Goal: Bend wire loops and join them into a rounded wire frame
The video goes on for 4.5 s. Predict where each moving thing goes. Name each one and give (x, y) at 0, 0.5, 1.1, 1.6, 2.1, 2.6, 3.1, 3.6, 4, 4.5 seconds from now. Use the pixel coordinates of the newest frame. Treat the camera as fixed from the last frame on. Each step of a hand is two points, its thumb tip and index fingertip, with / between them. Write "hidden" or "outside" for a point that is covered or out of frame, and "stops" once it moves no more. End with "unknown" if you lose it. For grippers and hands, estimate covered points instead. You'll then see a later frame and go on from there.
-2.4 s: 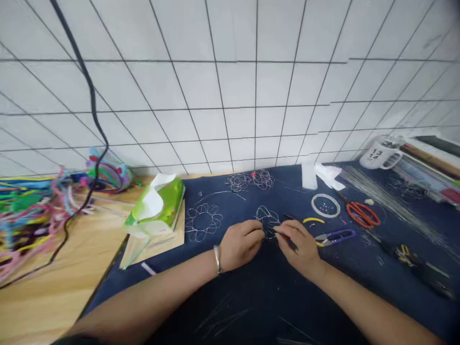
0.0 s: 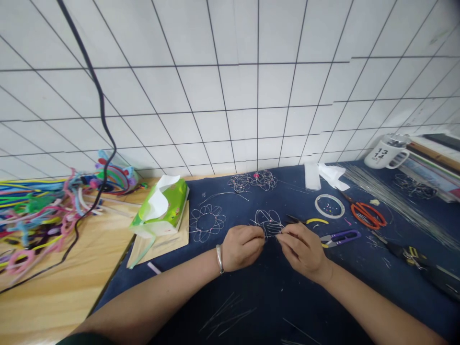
rounded wire loop frame: (268, 225) (269, 226) (276, 234) (276, 235) (276, 234) (276, 234) (276, 236) (277, 237) (277, 240) (277, 241)
left hand: (261, 244)/(264, 243) (261, 243)/(263, 243) (265, 250)/(267, 251) (265, 250)/(266, 252) (264, 247)/(265, 251) (263, 247)/(267, 249) (265, 252)/(268, 250) (266, 253)/(269, 251) (266, 254)/(267, 253) (266, 257)/(269, 255)
right hand: (287, 243)/(278, 237) (289, 251)/(284, 235) (293, 228)/(290, 215) (292, 228)/(289, 218) (293, 229)/(289, 223) (292, 231)/(286, 227) (292, 229)/(285, 227) (292, 228)/(285, 227) (289, 230)/(287, 234) (289, 229)/(287, 236)

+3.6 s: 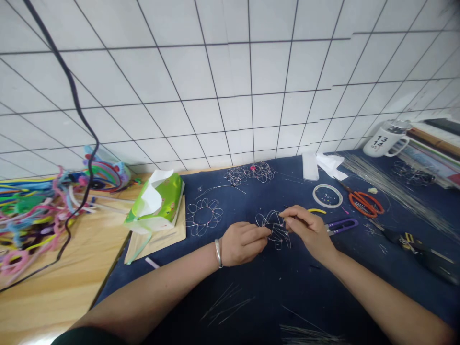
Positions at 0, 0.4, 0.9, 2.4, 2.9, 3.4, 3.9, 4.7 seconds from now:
right hand: (290, 219)/(283, 218) (286, 221)/(284, 225) (286, 220)/(285, 227) (289, 230)/(288, 213) (291, 231)/(287, 222) (289, 233)/(285, 219) (288, 232)/(283, 221) (287, 234)/(281, 232)

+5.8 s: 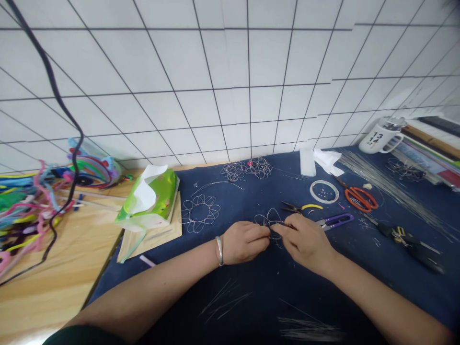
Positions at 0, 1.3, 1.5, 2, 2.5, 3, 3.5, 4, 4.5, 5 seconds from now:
left hand: (264, 244)/(267, 243) (266, 249)/(269, 247) (266, 251)/(269, 249) (269, 258)/(272, 257) (271, 261)/(272, 259) (270, 261)/(272, 259) (270, 252)/(287, 243) (272, 250)/(286, 240) (271, 245)/(279, 237) (270, 247)/(279, 239)
right hand: (288, 234)/(273, 228) (286, 226)/(280, 219) (283, 225)/(279, 221) (277, 224)/(277, 224) (276, 225)/(273, 224) (280, 228)/(278, 230) (282, 230)/(281, 235) (282, 229)/(281, 234) (282, 228)/(279, 229) (284, 229)/(277, 228)

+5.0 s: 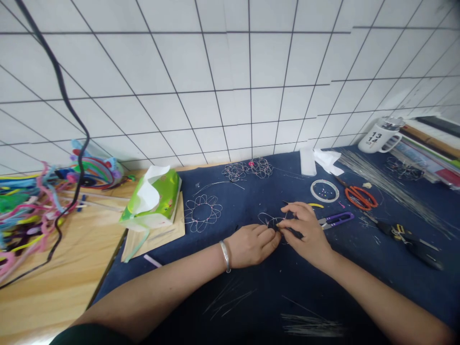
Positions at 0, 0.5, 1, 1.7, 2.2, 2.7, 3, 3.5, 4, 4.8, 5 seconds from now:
rounded wire loop frame: (272, 224) (274, 222) (274, 221) (278, 227) (278, 225) (277, 230) (277, 231) (278, 232) (276, 233) (274, 226) (274, 225)
left hand: (273, 245)/(281, 238) (270, 243)/(276, 238) (267, 235)/(276, 226) (270, 233)/(278, 223) (272, 229)/(279, 223) (267, 230)/(275, 229) (266, 233)/(275, 232) (266, 231)/(274, 232) (266, 232)/(273, 230) (262, 223)/(268, 223) (261, 223)/(267, 223)
right hand: (286, 228)/(279, 227) (287, 231)/(283, 229) (287, 233)/(281, 228) (287, 227)/(283, 224) (285, 228)/(280, 218) (285, 228)/(282, 223) (288, 223)/(287, 222) (290, 218)/(283, 222) (290, 219)/(286, 223) (292, 230)/(287, 215) (292, 229)/(288, 214)

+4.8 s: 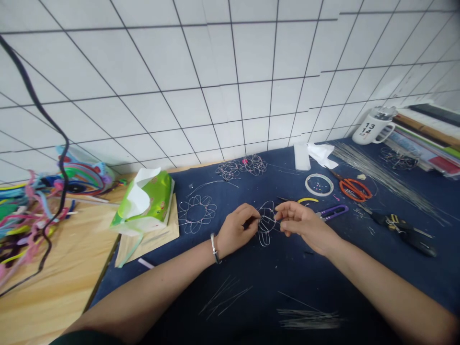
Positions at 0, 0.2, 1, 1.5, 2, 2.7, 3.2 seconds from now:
rounded wire loop frame: (267, 222) (266, 222) (266, 220) (266, 221) (264, 228) (258, 228) (262, 228)
left hand: (255, 220)/(261, 219) (253, 220)/(259, 220) (254, 220)/(261, 220) (256, 222)/(263, 221) (257, 224)/(265, 209) (244, 215)/(247, 209) (252, 240)/(254, 231)
right hand: (284, 226)/(279, 211) (284, 224)/(280, 209) (283, 222)/(278, 212) (280, 229)/(275, 215) (289, 212)/(288, 210) (283, 216)/(279, 209) (279, 229)/(268, 227)

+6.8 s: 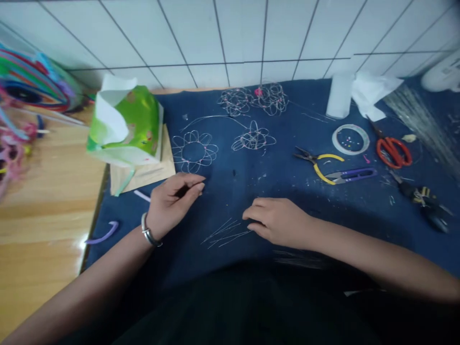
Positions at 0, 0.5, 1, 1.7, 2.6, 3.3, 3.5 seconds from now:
flat wire flower with looped petals: (194, 151) (194, 151) (194, 151) (204, 150) (297, 177) (286, 172) (290, 172)
bunch of short straight wires: (226, 233) (226, 233) (220, 234) (210, 239) (294, 180) (315, 156) (316, 160)
left hand: (200, 188)/(203, 179) (193, 176)/(196, 167) (198, 184)/(205, 176) (214, 171)/(209, 165) (301, 188)/(307, 181) (279, 155)/(277, 150) (280, 161)/(279, 155)
right hand: (255, 227)/(248, 221) (242, 246)/(227, 216) (236, 236)/(233, 228) (234, 240)/(230, 240) (318, 195)/(316, 197) (327, 167)/(326, 171) (326, 174)/(327, 178)

